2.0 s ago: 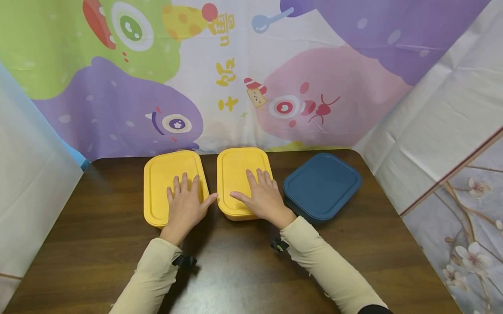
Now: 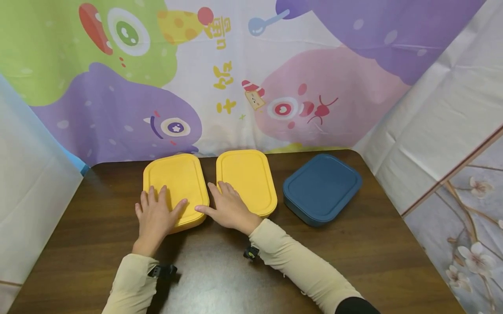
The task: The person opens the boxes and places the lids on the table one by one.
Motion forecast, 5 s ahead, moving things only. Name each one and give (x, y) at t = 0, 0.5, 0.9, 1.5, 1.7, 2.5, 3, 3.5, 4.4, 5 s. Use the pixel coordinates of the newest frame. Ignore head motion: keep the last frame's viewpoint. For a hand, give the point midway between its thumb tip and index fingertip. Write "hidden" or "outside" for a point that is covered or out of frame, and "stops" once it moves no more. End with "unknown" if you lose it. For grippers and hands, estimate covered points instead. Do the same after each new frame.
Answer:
yellow plastic lid: (175, 190) (175, 190) (175, 190) (174, 190) (175, 190) (174, 190) (175, 190) (174, 193) (163, 200) (161, 201)
yellow plastic box base: (177, 199) (177, 199) (177, 199) (176, 199) (176, 199) (176, 199) (176, 199) (175, 202) (164, 208) (162, 208)
left hand: (177, 191) (170, 192) (162, 191) (155, 194) (153, 194) (153, 195) (152, 195) (150, 196) (138, 201) (135, 203)
right hand: (204, 192) (198, 194) (194, 193) (189, 194) (189, 195) (193, 195) (193, 195) (192, 198) (180, 210) (184, 207)

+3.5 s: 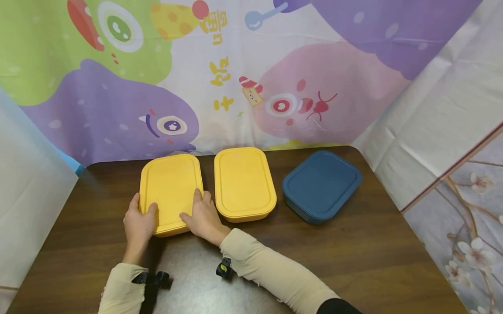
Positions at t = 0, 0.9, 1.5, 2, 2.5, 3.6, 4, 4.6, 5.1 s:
yellow plastic lid: (171, 193) (160, 200) stops
yellow plastic box base: (173, 201) (162, 208) stops
left hand: (147, 196) (135, 202) (132, 203) unknown
right hand: (190, 197) (178, 210) (182, 207) (182, 207) (183, 207) (185, 209) stops

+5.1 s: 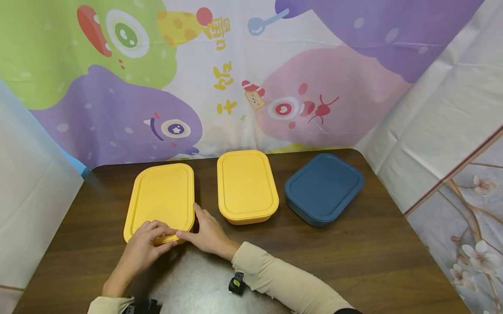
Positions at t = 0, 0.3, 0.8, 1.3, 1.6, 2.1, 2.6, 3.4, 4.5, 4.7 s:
left hand: (178, 234) (178, 235) (179, 234) (179, 235) (179, 235) (178, 234) (178, 234) (179, 234) (175, 227) (174, 225)

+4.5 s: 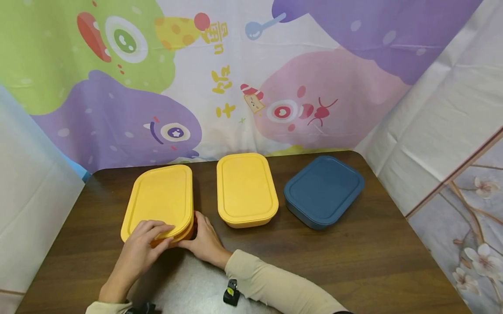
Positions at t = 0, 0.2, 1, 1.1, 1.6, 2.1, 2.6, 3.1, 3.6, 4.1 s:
yellow plastic lid: (159, 201) (158, 200) (156, 197) (156, 197) (154, 196) (152, 193) (150, 191) (150, 190) (144, 188) (132, 185)
left hand: (174, 230) (174, 228) (170, 223) (170, 222) (167, 220) (162, 215) (154, 212) (150, 211) (141, 209) (124, 206)

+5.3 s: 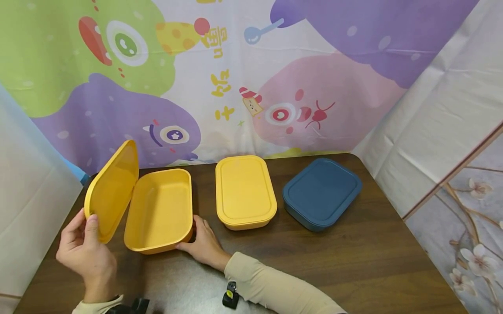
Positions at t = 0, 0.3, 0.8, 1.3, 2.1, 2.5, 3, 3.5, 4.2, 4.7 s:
yellow plastic lid: (112, 189) (110, 192) (103, 194) (97, 196) (96, 201) (95, 203) (98, 203) (97, 205) (96, 208) (95, 211)
left hand: (97, 207) (92, 208) (81, 211) (71, 213) (68, 216) (68, 218) (72, 219) (73, 223) (74, 231) (74, 237)

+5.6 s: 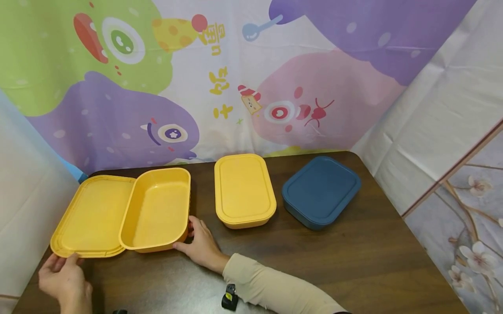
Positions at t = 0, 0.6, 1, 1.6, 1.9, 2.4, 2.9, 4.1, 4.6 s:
left hand: (75, 245) (79, 248) (83, 249) (80, 255) (78, 258) (79, 256) (76, 257) (100, 224) (129, 210)
right hand: (181, 227) (181, 227) (182, 227) (182, 227) (182, 227) (183, 228) (184, 228) (191, 218) (194, 210)

